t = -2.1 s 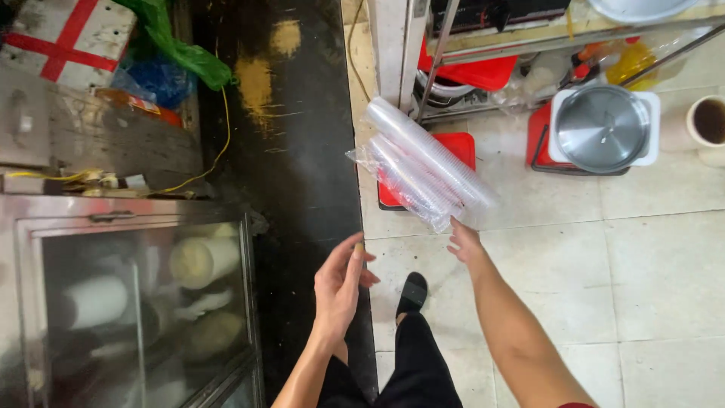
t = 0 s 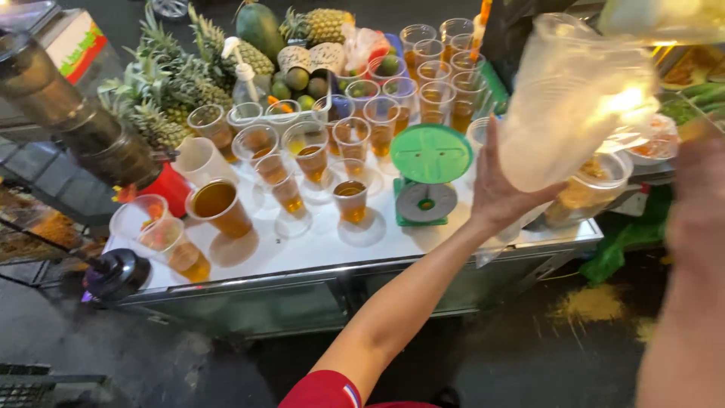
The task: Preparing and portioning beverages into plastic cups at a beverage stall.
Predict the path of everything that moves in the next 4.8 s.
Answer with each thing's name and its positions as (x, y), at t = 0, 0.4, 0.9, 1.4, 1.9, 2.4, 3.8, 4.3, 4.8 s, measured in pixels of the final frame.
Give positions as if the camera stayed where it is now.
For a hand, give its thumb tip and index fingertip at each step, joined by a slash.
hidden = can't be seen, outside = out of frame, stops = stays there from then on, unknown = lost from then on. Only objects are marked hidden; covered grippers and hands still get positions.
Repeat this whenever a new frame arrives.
tall stack of clear plastic cups: (561, 108) (526, 155) (511, 166) (536, 171) (585, 186) (681, 129) outside outside outside
clear plastic sleeve wrapper: (566, 113) (535, 146) (503, 196) (504, 226) (507, 232) (471, 247) hidden hidden hidden
left hand: (562, 194)/(487, 121) (535, 218)/(498, 157) (533, 230)/(508, 177) (521, 229)/(494, 184) (513, 237)/(501, 195) (484, 222)/(491, 190) unknown
right hand: (554, 158)/(661, 67) (509, 208)/(547, 165) (516, 193)/(576, 144) (579, 180)/(649, 135) (587, 199)/(626, 160) (689, 159)/(671, 120) outside outside (472, 17)/outside

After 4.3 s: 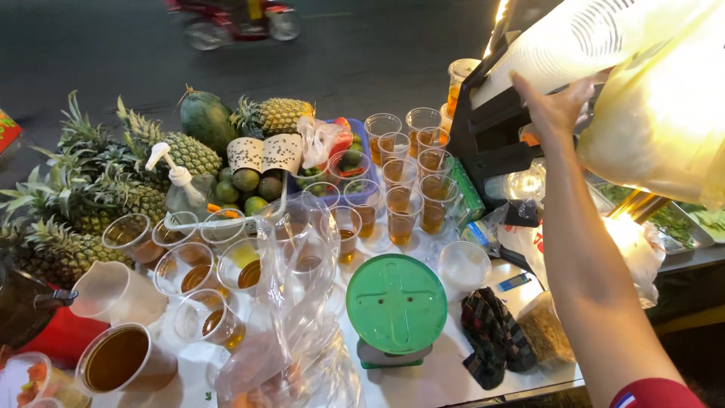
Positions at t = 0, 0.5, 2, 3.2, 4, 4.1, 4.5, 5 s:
right hand: (518, 84)/(600, 74) (469, 140)/(510, 103) outside outside outside outside (391, 335)/(391, 301) (423, 288)/(411, 260)

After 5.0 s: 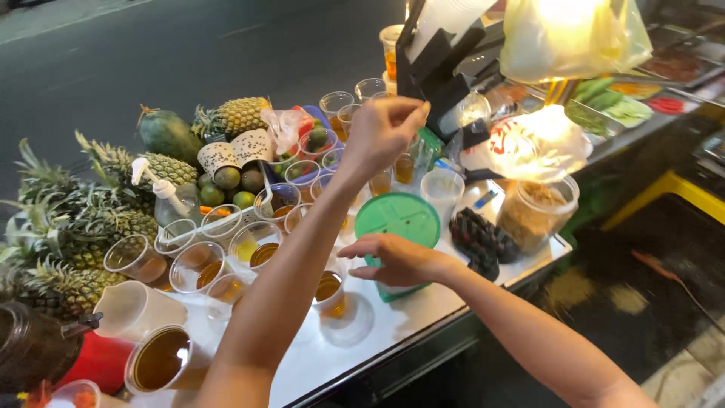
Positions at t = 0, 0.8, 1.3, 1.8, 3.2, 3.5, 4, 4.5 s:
clear plastic cup partly filled with tea: (328, 290) (328, 290) (328, 290) (328, 290) (439, 250) (466, 169) (462, 149) (460, 145)
clear plastic cup: hidden hidden hidden (373, 94) (384, 191) stops
right hand: (355, 278)/(340, 257) (508, 226)/(487, 210) (471, 223)/(451, 205) (358, 288)/(331, 254) (430, 285)/(401, 199) (471, 199)/(443, 120) (457, 172)/(425, 124) (454, 169)/(443, 134)

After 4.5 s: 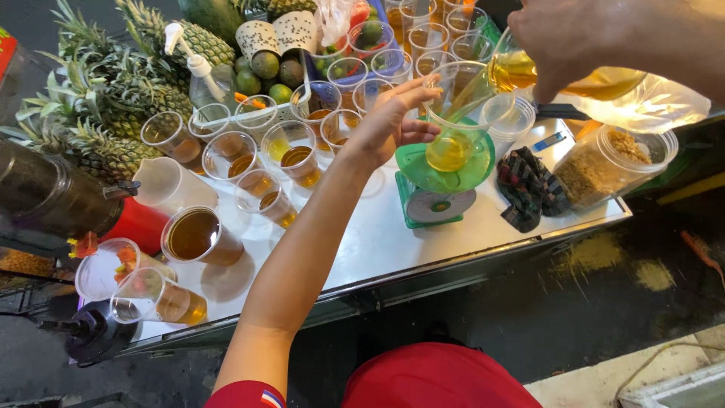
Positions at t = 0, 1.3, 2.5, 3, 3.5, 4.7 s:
clear plastic cup partly filled with tea: (557, 68) (550, 69) (545, 63) hidden hidden (465, 127)
clear plastic cup: (459, 113) (464, 117) (464, 117) (465, 120) (420, 112) (337, 205)
left hand: (433, 93)/(438, 81) (428, 92)/(432, 77) (429, 90)/(435, 75) (433, 89)/(436, 76) (383, 103)/(387, 82) (331, 192)/(313, 177)
right hand: (544, 98)/(547, 48) (542, 93)/(537, 66) (534, 90)/(514, 53) unknown

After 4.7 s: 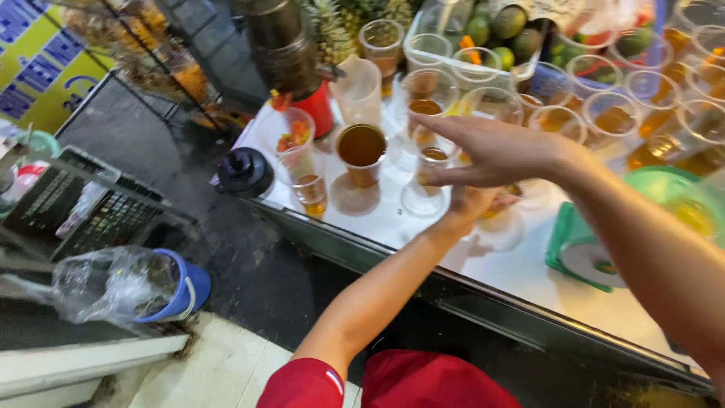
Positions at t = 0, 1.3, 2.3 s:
clear plastic cup: (498, 198) (513, 188) (513, 188)
plastic cup full of dark tea: (361, 153) (368, 170) outside
left hand: (500, 183)/(489, 157) (425, 238)/(433, 228) (512, 313)/(521, 315)
right hand: (426, 189)/(413, 109) (362, 193)/(368, 121) outside

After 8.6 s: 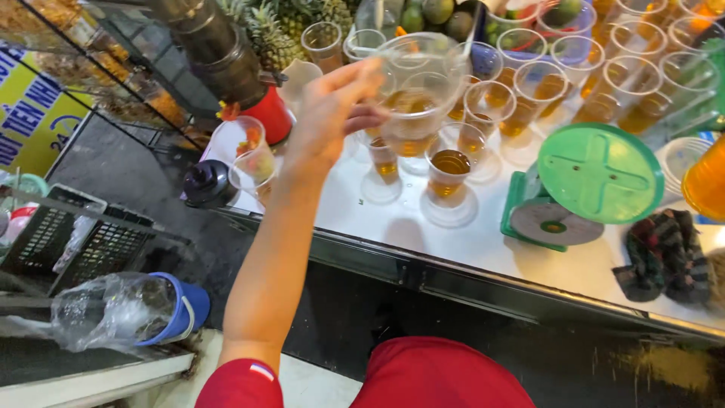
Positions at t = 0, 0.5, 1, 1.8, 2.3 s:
clear plastic cup partly filled with tea: (415, 95) (325, 136) (355, 136) stops
left hand: (372, 70)/(383, 64) (310, 137)/(304, 124) (337, 129)/(312, 109) outside (681, 159)/(673, 161)

